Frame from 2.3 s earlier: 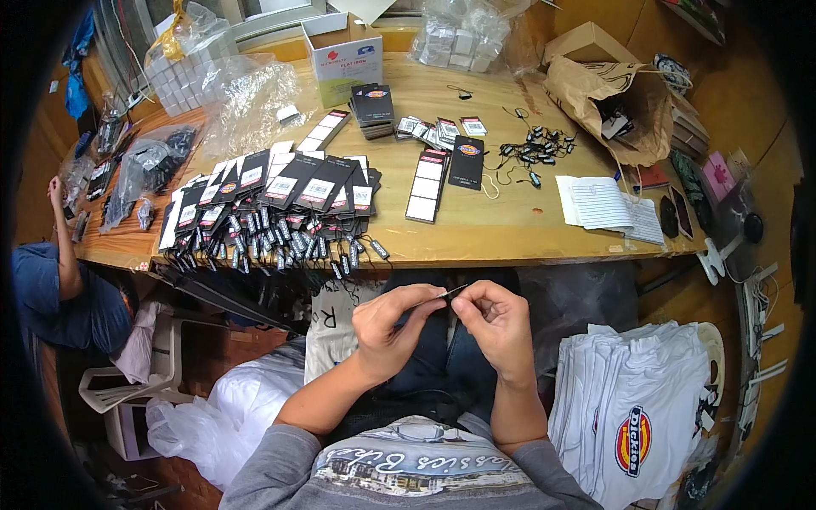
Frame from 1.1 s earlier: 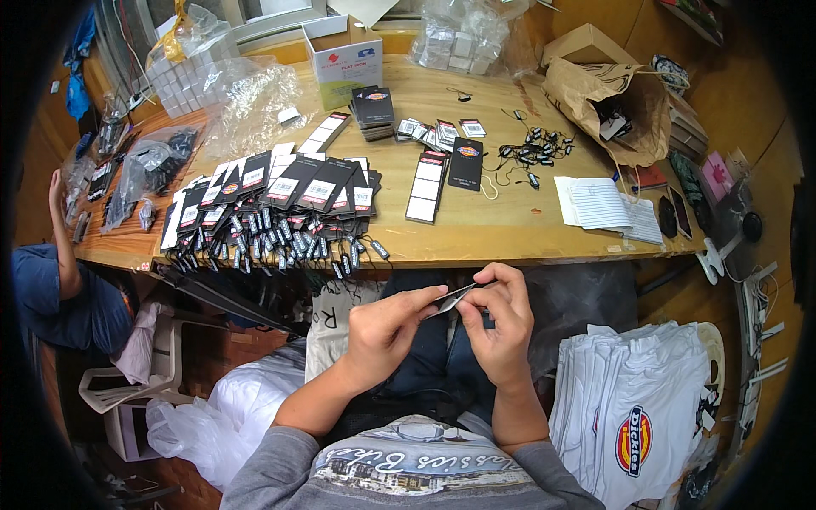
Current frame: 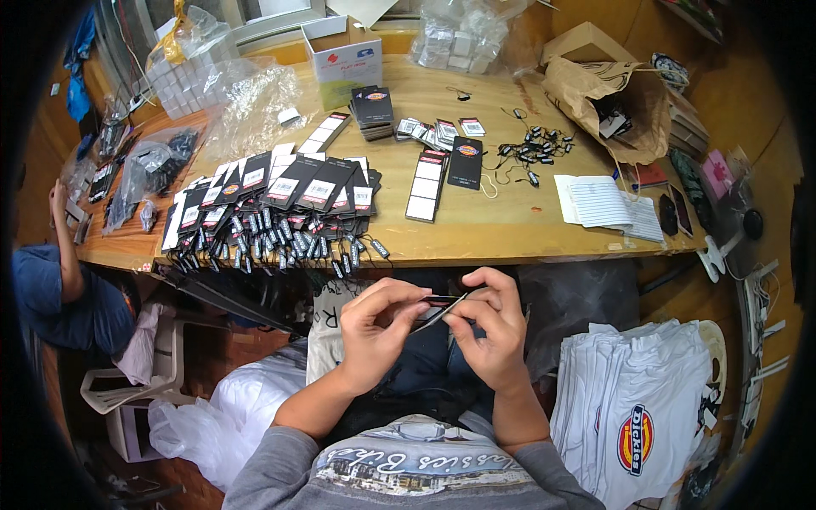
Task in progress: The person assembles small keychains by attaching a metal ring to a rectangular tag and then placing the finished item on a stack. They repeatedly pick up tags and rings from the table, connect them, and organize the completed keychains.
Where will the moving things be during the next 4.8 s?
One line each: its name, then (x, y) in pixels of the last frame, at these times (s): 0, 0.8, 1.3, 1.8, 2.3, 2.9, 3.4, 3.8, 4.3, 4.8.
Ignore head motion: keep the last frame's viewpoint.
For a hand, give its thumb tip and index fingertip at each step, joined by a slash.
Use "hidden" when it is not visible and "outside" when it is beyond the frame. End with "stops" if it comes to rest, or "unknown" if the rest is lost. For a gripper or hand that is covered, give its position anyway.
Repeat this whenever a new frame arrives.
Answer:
black and white hang tag set: (440, 307) (444, 328) (437, 348) (428, 337) (414, 348) (436, 334) (434, 344) (431, 351) (421, 348) (331, 325)
black string with plastic seal: hidden hidden hidden (457, 331) (450, 337) (478, 325) (472, 323) (469, 325) (462, 332) (376, 329)
left hand: (417, 303)/(424, 292) (431, 330)/(439, 318) (440, 333)/(442, 323) (408, 319)/(405, 310) (409, 309)/(409, 309) (421, 301)/(425, 304) (449, 329)/(451, 317) (450, 330)/(451, 310) (452, 332)/(456, 312) (343, 330)/(347, 318)
right hand: (449, 316)/(460, 309) (449, 323)/(464, 316) (444, 337)/(460, 327) (461, 337)/(471, 333) (451, 346)/(453, 324) (482, 326)/(485, 309) (478, 327)/(484, 315) (478, 325)/(483, 316) (467, 331)/(472, 323) (388, 332)/(382, 313)

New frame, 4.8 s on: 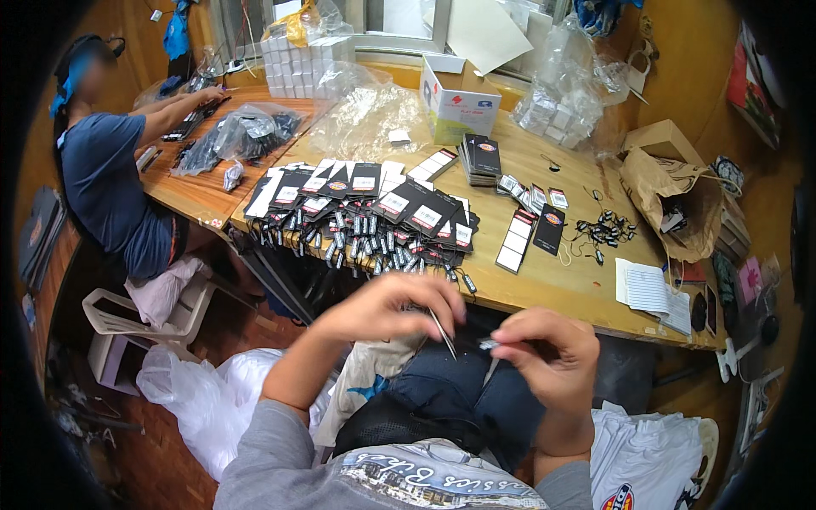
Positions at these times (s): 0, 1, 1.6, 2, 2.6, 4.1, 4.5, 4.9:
black and white hang tag set: (444, 334) (366, 177) stops
black Dickies hang tag: (549, 229) (548, 229) (550, 216) (529, 225) (515, 241) (526, 267) (532, 272) (539, 279)
long white tag with red header: (515, 241) (513, 244) (553, 233) (536, 237) (527, 252) (540, 282) (543, 284) (546, 290)
small barcode tag: (557, 199) (557, 199) (558, 201) (559, 202) (551, 213) (531, 251) (540, 259) (548, 266)
left hand: (441, 342)/(446, 333) (510, 258)/(523, 213) (543, 189)/(538, 181) (529, 195)/(532, 188) (513, 209)/(513, 204) (528, 237)/(529, 231) (540, 243)/(541, 239) (548, 252)/(550, 248)
right hand: (494, 349)/(501, 332) (547, 235)/(560, 208) (561, 187)/(560, 181) (560, 200)/(566, 186) (552, 218)/(564, 206) (602, 183)/(599, 186) (599, 191)/(600, 192) (609, 197)/(610, 198)

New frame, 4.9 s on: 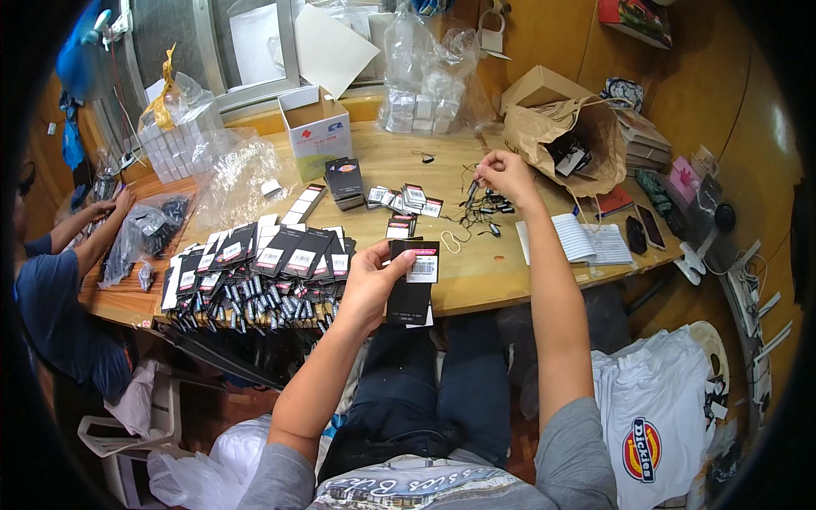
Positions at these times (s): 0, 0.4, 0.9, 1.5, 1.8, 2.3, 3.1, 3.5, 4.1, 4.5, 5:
black Dickies hang tag: (411, 283) (446, 250) (435, 238) (466, 290) (450, 322) (416, 326) (420, 340) (425, 333) (435, 341) (427, 343) (435, 345)
long white tag with red header: (417, 293) (445, 260) (432, 249) (461, 307) (447, 336) hidden hidden hidden hidden hidden hidden
small barcode tag: (422, 265) (463, 236) (449, 224) (486, 283) (466, 316) (429, 329) (424, 340) hidden hidden hidden hidden
black string with plastic seal: (473, 189) (468, 193) (490, 190) (487, 243) (469, 280) (442, 330) (439, 329) hidden hidden hidden hidden
left hand: (415, 253)/(419, 247) (458, 223)/(460, 215) (443, 214)/(442, 211) (483, 266)/(487, 259) (464, 304)/(472, 288) (419, 324)/(408, 316) (421, 345)/(419, 330) (412, 347)/(412, 327) (412, 353)/(425, 334) (407, 343)/(414, 330) (404, 357)/(424, 343)
right hand: (479, 167)/(481, 168) (474, 171)/(476, 172) (492, 163)/(492, 166) (509, 180)/(501, 183) (529, 197)/(517, 199) (440, 339)/(446, 336) (441, 337)/(447, 336) (444, 346)/(454, 343) (439, 341)/(449, 339) (435, 350)/(443, 345) (435, 353)/(443, 351)

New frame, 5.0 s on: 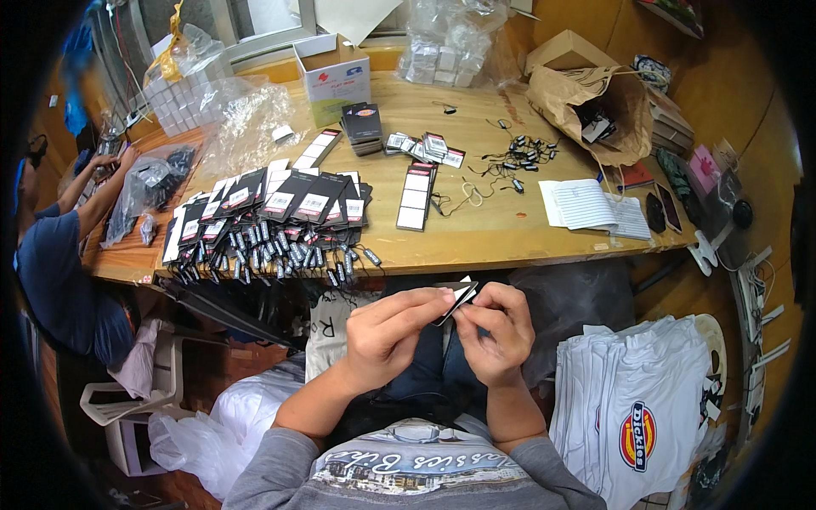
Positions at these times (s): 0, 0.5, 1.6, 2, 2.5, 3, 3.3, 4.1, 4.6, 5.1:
black Dickies hang tag: (456, 301) (449, 302) (427, 332) (425, 326) (421, 331) (430, 341) (435, 339) (418, 355) (322, 357) (210, 197)
long white tag with red header: hidden hidden hidden hidden (423, 289) (418, 349) hidden hidden hidden hidden
black string with plastic seal: hidden hidden hidden hidden hidden (476, 311) (456, 319) (450, 336) (368, 311) hidden
left hand: (422, 313)/(446, 298) (426, 309)/(443, 295) (439, 319)/(443, 315) (433, 301)/(430, 301) (379, 283)/(378, 283) (419, 298)/(429, 289) (443, 319)/(440, 293) (450, 346)/(443, 285) (275, 332)/(372, 347) (201, 179)/(202, 173)
right hand: (454, 311)/(465, 308) (452, 309)/(465, 306) (436, 328)/(440, 318) (439, 315)/(461, 281) (449, 326)/(453, 309) (484, 308)/(475, 301) (469, 309)/(457, 307) (455, 330)/(456, 327) (378, 300)/(375, 292) (279, 278)/(272, 273)

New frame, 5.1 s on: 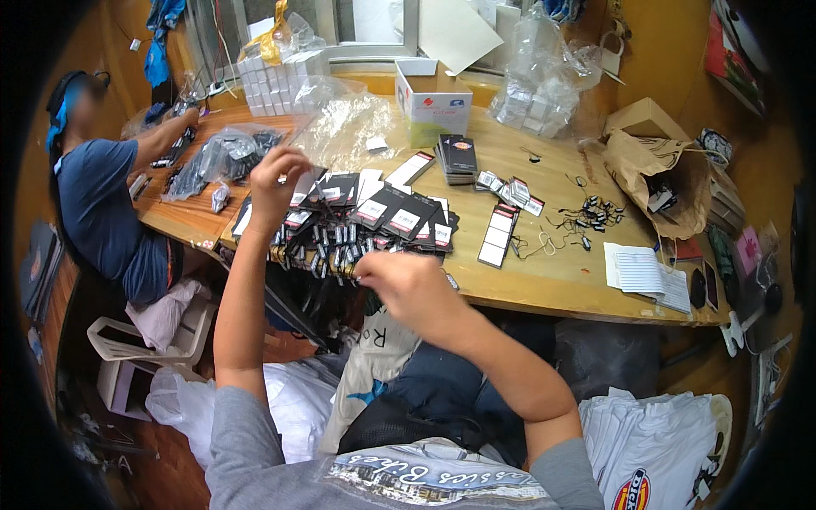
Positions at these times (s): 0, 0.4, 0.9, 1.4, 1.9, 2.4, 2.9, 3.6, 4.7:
black Dickies hang tag: (303, 187) (326, 189) stops
stack of black Dickies tags: (458, 154) (458, 154) (458, 154) (452, 156) (455, 156) (506, 135) (550, 272) (540, 267) (557, 266)
long white tag with red header: (498, 236) (498, 236) (496, 238) (495, 231) (495, 231) (495, 231) (493, 239) (502, 210) (496, 281)
left hand: (300, 168)/(304, 163) (341, 185)/(351, 178) (494, 244)/(496, 206) (445, 133)/(427, 139) (452, 133)/(435, 134) (494, 130)/(481, 122) (484, 252)/(495, 208) (494, 189)/(493, 167) (466, 250)/(454, 253)
right hand: (372, 281)/(367, 274) (497, 219)/(493, 212) (528, 218)/(541, 205) (500, 169)/(508, 170) (458, 155)/(467, 141) (510, 150)/(522, 130) (553, 286)/(550, 271) (537, 272)/(541, 240) (535, 217)/(548, 203)

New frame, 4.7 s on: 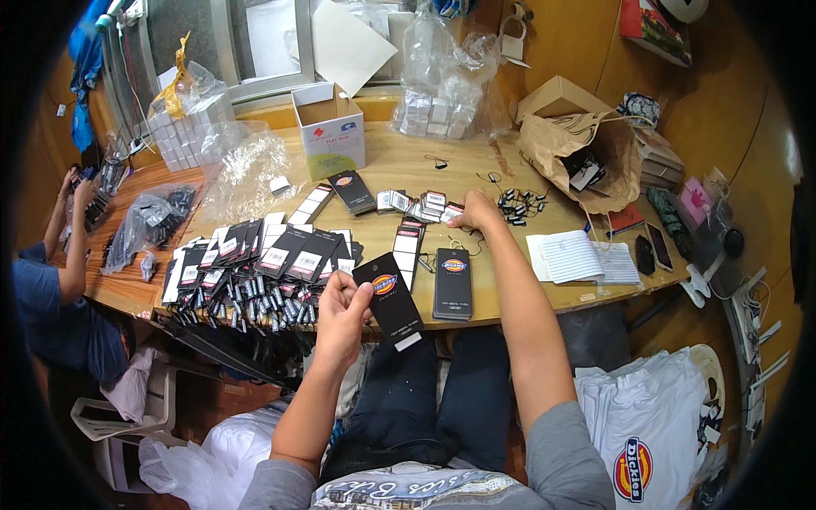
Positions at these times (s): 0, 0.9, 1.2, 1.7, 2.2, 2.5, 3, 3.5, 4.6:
black Dickies hang tag: (389, 298) (387, 309) (392, 319) (472, 303) (438, 394) (409, 365) (417, 365) (430, 367) (427, 378)
long white tag with red header: (394, 314) (393, 331) (397, 339) (393, 350) (390, 360) (388, 366) hidden hidden hidden
small barcode tag: (453, 213) (385, 287) (388, 297) (479, 293) (446, 385) (414, 351) (427, 363) (433, 363) hidden
black string with plastic seal: hidden (425, 254) (455, 238) (477, 256) (480, 364) (476, 378) (458, 367) (440, 356) hidden
left hand: (368, 282)/(357, 287) (377, 294)/(373, 281) (381, 306)/(382, 297) (467, 299)/(472, 294) (437, 388)/(444, 386) (406, 359)/(400, 353) (416, 370)/(407, 354) (416, 379)/(419, 370) (410, 382)/(416, 375)
right hand: (453, 223)/(466, 205) (427, 254)/(431, 247) (441, 205)/(442, 205) (493, 238)/(485, 232) (576, 293)/(564, 291) (465, 358)/(472, 355) (437, 367)/(443, 367) (438, 366)/(446, 368) (432, 381)/(437, 379)

